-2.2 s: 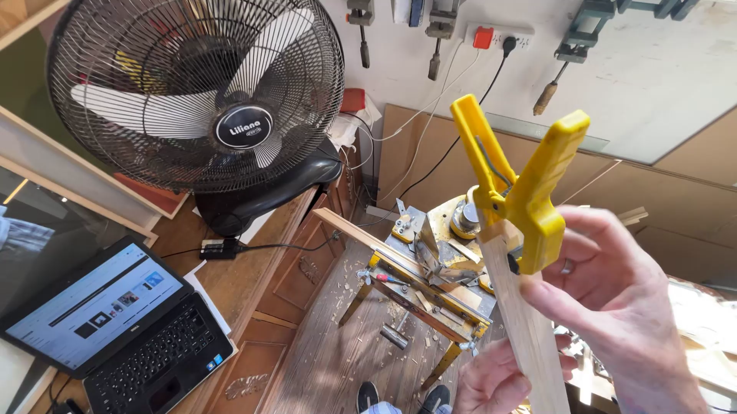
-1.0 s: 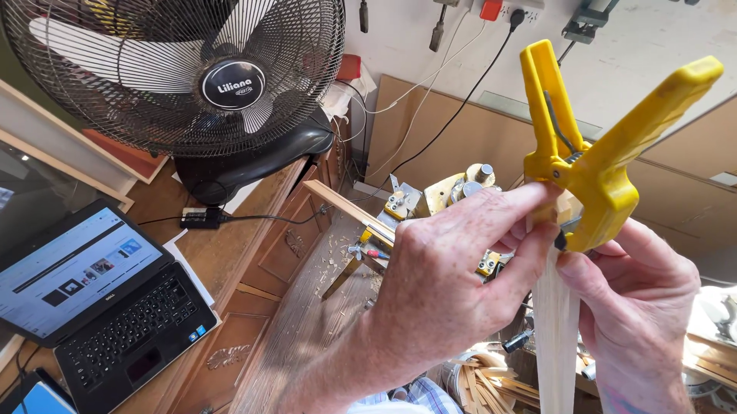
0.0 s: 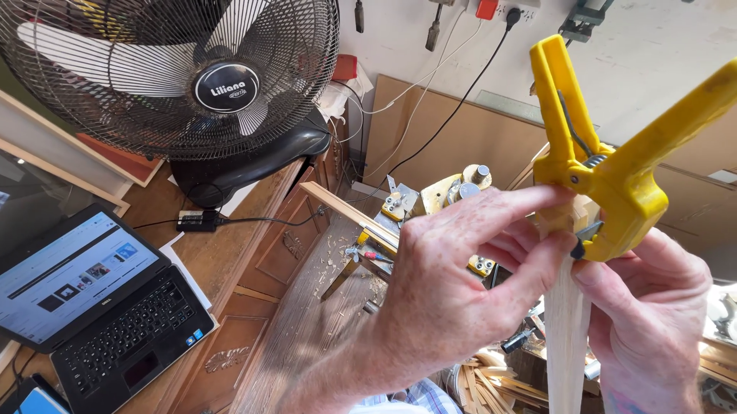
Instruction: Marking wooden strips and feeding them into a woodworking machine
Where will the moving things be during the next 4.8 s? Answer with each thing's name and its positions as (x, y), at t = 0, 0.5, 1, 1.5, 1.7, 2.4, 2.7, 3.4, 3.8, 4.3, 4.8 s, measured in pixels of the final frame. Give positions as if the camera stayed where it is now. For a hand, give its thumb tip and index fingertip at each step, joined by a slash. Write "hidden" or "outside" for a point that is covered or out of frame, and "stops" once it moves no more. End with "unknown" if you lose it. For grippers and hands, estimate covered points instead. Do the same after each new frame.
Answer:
yellow spring clamp: (594, 181) (578, 177) (572, 182) (572, 182) (576, 177) (581, 178) (567, 171) (422, 79) (430, 56) (449, 49) (444, 49)
short mitred wooden moulding: (565, 322) (558, 324) (554, 323) (553, 326) (556, 328) (558, 329) (553, 320) (458, 237) (458, 205) (459, 191) (456, 186)
long thin wooden strip: hidden hidden hidden hidden hidden hidden hidden (553, 370) (547, 336) (549, 334) (540, 325)
left hand: (564, 239)/(566, 198) (555, 237)/(568, 196) (552, 242)/(540, 219) (549, 232)/(551, 202) (552, 238)/(537, 200) (552, 236)/(540, 200) (549, 230)/(534, 194) (441, 226)/(483, 243) (530, 329)/(515, 317) (530, 318)/(511, 309) (526, 305)/(507, 302)
right hand: (581, 270)/(602, 213) (567, 266)/(589, 207) (564, 269)/(584, 208) (564, 270)/(582, 213) (568, 269)/(582, 208) (570, 264)/(587, 221) (556, 278)/(599, 202) (509, 359)/(542, 332) (523, 337)/(547, 323) (533, 331)/(553, 317) (523, 332)/(544, 320)

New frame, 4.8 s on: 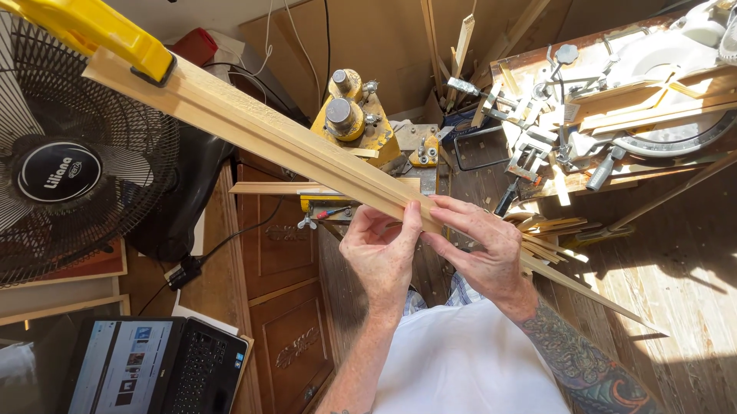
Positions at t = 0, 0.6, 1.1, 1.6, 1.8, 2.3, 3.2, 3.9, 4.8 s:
yellow spring clamp: (86, 23) (75, 23) (72, 35) (67, 27) (42, 9) (70, 9) (88, 178) (97, 196) (35, 261)
short mitred wooden moulding: (265, 140) (279, 157) (273, 161) (253, 149) (233, 138) (245, 113) (231, 202) (235, 221) (176, 282)
long thin wooden strip: (438, 215) (421, 220) (413, 222) (440, 229) (450, 227) (448, 211) (366, 243) (349, 264) (324, 294)
red-handled marking tool: (330, 212) (330, 212) (330, 212) (330, 212) (330, 212) hidden hidden hidden (304, 225)
left hand: (419, 203)/(404, 209) (351, 186)/(332, 181) (326, 174)/(315, 188) (354, 208)/(365, 150) (424, 232)/(403, 178) (402, 183)/(377, 162) (338, 218)/(313, 213) (333, 240)/(309, 231) (295, 289)/(278, 276)
right hand: (425, 232)/(430, 212) (415, 242)/(419, 222) (410, 242)/(416, 222) (409, 241)/(413, 215) (425, 239)/(423, 213) (429, 218)/(427, 189) (349, 257)/(344, 230) (343, 274)/(323, 243) (311, 233)/(306, 227)

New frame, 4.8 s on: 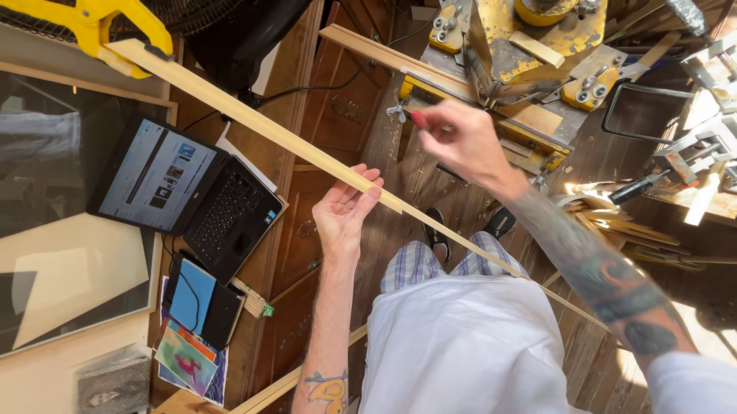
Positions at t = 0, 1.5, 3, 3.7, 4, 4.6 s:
yellow spring clamp: (98, 21) hidden hidden hidden hidden outside
short mitred wooden moulding: (253, 124) (255, 59) (256, 58) (252, 105) (216, 134) (191, 115)
long thin wooden strip: (409, 210) (473, 194) (475, 196) (454, 212) (432, 226) (416, 219)
red-handled marking tool: (424, 121) (512, 248) (532, 245) (532, 170) (465, 130) hidden
left hand: (381, 191)/(363, 166) (427, 173)/(410, 131) (427, 173)/(409, 130) (399, 191)/(381, 147) (388, 215)/(369, 174) (381, 211)/(363, 171)
right hand: (420, 133)/(417, 122) (494, 244)/(503, 260) (537, 263)/(535, 277) (545, 163)/(544, 156) (468, 134)/(473, 133) (440, 115)/(443, 119)

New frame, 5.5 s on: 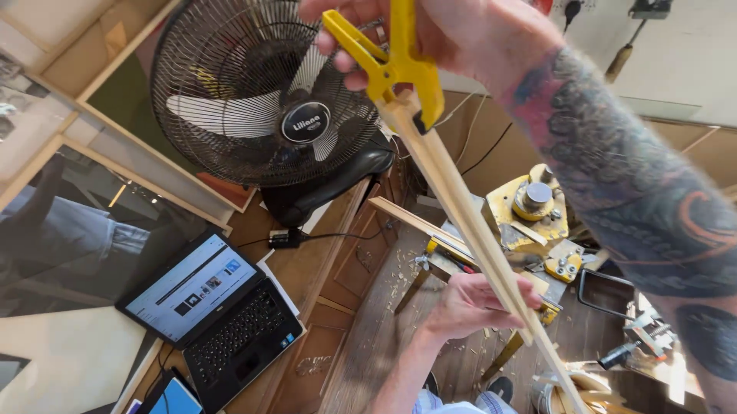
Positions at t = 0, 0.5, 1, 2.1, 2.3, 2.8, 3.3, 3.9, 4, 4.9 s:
yellow spring clamp: (397, 71) (630, 251) outside (614, 394) (633, 366) (630, 361) (640, 365) stops
short mitred wooden moulding: (461, 213) (452, 177) (454, 245) hidden hidden hidden (505, 281) (515, 138) (517, 131) (715, 229)
long thin wooden strip: (530, 322) (593, 328) (588, 327) hidden hidden hidden (600, 353) (636, 256) (634, 239) (637, 247)
left hand: (518, 326)/(530, 290) (558, 322)/(572, 279) (532, 317)/(545, 279) unknown

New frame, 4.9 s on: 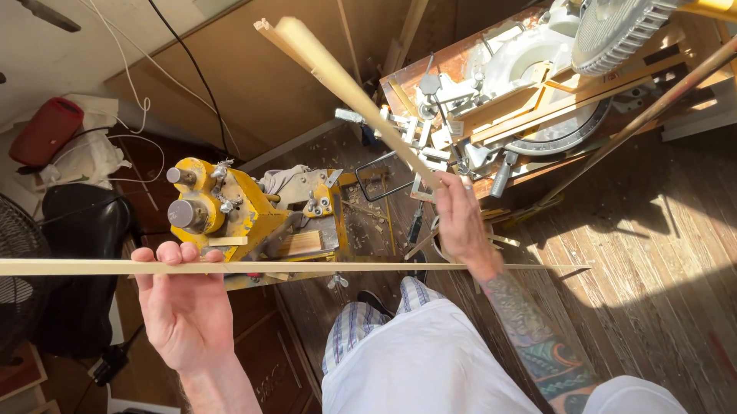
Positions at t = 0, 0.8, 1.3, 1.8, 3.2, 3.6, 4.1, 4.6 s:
short mitred wooden moulding: (363, 106) (423, 138) (419, 145) stops
long thin wooden strip: (230, 267) (190, 275) (183, 289) (152, 312) (319, 239) (321, 228) (324, 223) (318, 224)
left hand: (162, 270)/(144, 256) (142, 280)/(118, 245) (128, 297)/(106, 267) (66, 359)/(40, 324) (221, 275)/(210, 259) (221, 269)/(210, 253) (222, 265)/(215, 246) (214, 264)/(205, 249)
right hand: (441, 192)/(432, 180) (452, 179)/(456, 176) (403, 268)/(391, 262) (397, 299)/(392, 298) (417, 220)/(447, 230) (413, 209)/(442, 219) (413, 205)/(442, 213) (400, 207)/(430, 212)

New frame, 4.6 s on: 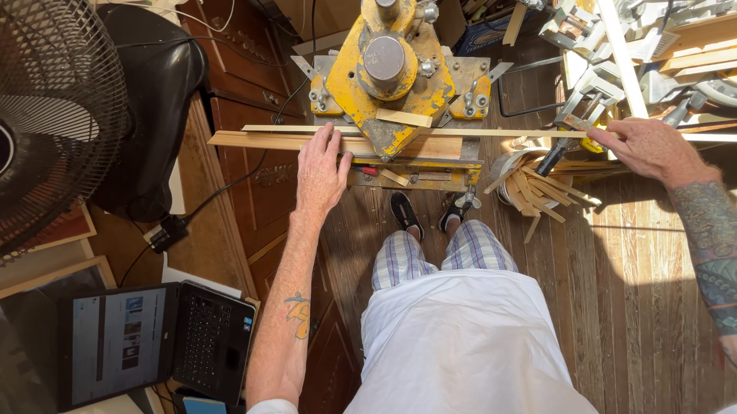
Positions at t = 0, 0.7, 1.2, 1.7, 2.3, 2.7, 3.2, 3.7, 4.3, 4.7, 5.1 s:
long thin wooden strip: (489, 132) (447, 139) (446, 153) (453, 159) (459, 161) (452, 157) (463, 159) (445, 154) (437, 155) (428, 154) (421, 152)
left hand: (349, 154)/(338, 133) (312, 161)/(298, 140) (325, 169)/(314, 148) (336, 162)/(336, 148) (339, 164)/(335, 149) (341, 165)/(336, 149) (346, 164)/(342, 146) (345, 161)/(343, 151) (343, 163)/(340, 153) stops
right hand: (593, 134)/(629, 149) (551, 136)/(586, 153) (555, 154)/(590, 168) (557, 161)/(586, 180) (556, 163)/(583, 182) (525, 155)/(523, 148) (442, 169)/(446, 157) (434, 166)/(440, 155) (423, 166)/(437, 152) stops

